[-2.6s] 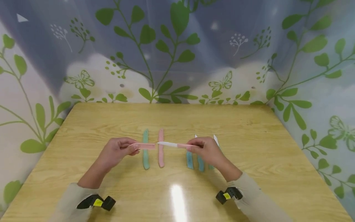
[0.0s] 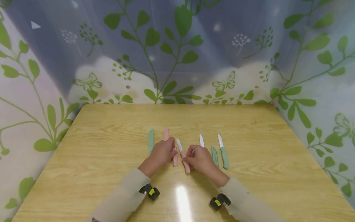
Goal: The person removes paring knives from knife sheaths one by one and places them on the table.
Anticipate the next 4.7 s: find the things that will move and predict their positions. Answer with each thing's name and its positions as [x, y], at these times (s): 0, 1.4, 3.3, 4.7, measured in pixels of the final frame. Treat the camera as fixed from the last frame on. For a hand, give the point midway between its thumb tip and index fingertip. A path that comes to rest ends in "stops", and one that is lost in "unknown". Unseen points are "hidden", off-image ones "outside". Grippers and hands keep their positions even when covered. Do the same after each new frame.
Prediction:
left hand: [175, 148] [177, 151] [167, 148] [166, 140]

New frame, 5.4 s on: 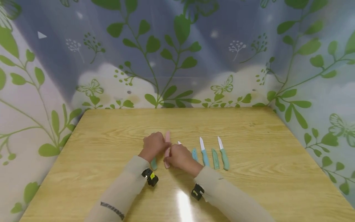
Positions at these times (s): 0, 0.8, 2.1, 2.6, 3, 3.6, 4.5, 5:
pink paring knife: [167, 154] [165, 155] [168, 143] [171, 140] [172, 139] [171, 141] [174, 139] [175, 141]
pink knife sheath: [168, 139] [166, 139] [159, 131] [155, 132] [156, 137] [155, 141] [158, 144] [159, 145]
left hand: [168, 144] [165, 143] [164, 136] [162, 136] [162, 139] [158, 140] [160, 142] [161, 143]
right hand: [167, 159] [166, 161] [172, 156] [176, 145] [180, 139] [181, 139] [184, 134] [182, 137]

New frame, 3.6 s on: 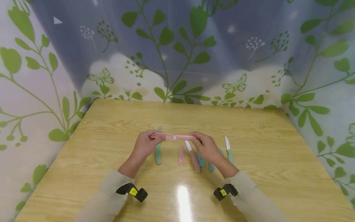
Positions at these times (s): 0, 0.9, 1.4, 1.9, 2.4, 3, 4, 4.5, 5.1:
pink paring knife: [179, 138] [182, 136] [183, 137] [184, 139] [184, 141] stops
pink knife sheath: [163, 136] [166, 139] [167, 140] stops
left hand: [166, 135] [167, 138] [168, 139] stops

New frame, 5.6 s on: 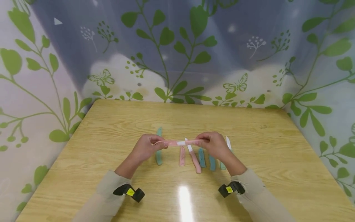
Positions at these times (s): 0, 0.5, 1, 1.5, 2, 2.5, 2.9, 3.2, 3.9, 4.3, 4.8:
pink paring knife: [186, 143] [185, 144] [185, 143] [185, 143] [191, 139] [189, 140] [183, 146] [177, 150] [174, 150] [173, 154] [171, 157]
pink knife sheath: [166, 143] [163, 142] [162, 139] [163, 137] [155, 133] [160, 141] [166, 148] [166, 150] [165, 150] [165, 153] [164, 154]
left hand: [168, 142] [165, 139] [165, 137] [165, 135] [158, 131] [165, 138] [167, 141] [168, 145] stops
right hand: [193, 140] [190, 142] [190, 142] [190, 143] [195, 143] [191, 145] [184, 150] [179, 154] [175, 154] stops

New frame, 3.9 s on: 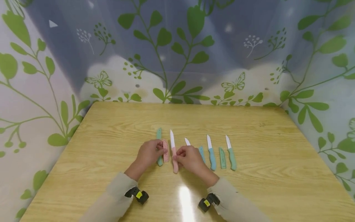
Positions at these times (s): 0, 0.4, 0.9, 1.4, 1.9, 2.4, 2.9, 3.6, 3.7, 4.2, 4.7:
pink paring knife: [174, 150] [173, 154] [171, 157] stops
pink knife sheath: [165, 151] [165, 153] [164, 155] [163, 156] stops
green paring knife with sheath: [159, 147] [159, 147] [159, 147] [159, 147] [159, 147] [159, 147] [156, 149] [155, 149] stops
left hand: [166, 147] [166, 149] [166, 148] [164, 151] [164, 150] [163, 149] [158, 142] [157, 142] stops
right hand: [175, 155] [174, 155] [173, 157] [172, 157] [172, 157] [169, 155] [161, 154] [156, 154] [156, 153] [153, 148] [154, 154]

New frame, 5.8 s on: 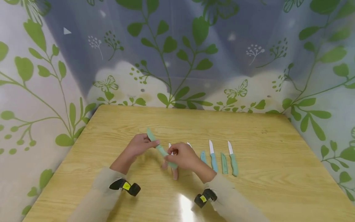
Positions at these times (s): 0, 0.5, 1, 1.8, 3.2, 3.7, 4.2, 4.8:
green paring knife with sheath: [160, 149] [162, 147] [170, 146] [173, 139] [180, 140] stops
left hand: [159, 141] [159, 144] [160, 147] [164, 139] [168, 139] stops
right hand: [167, 155] [178, 150] [186, 141] [193, 136] [200, 137] stops

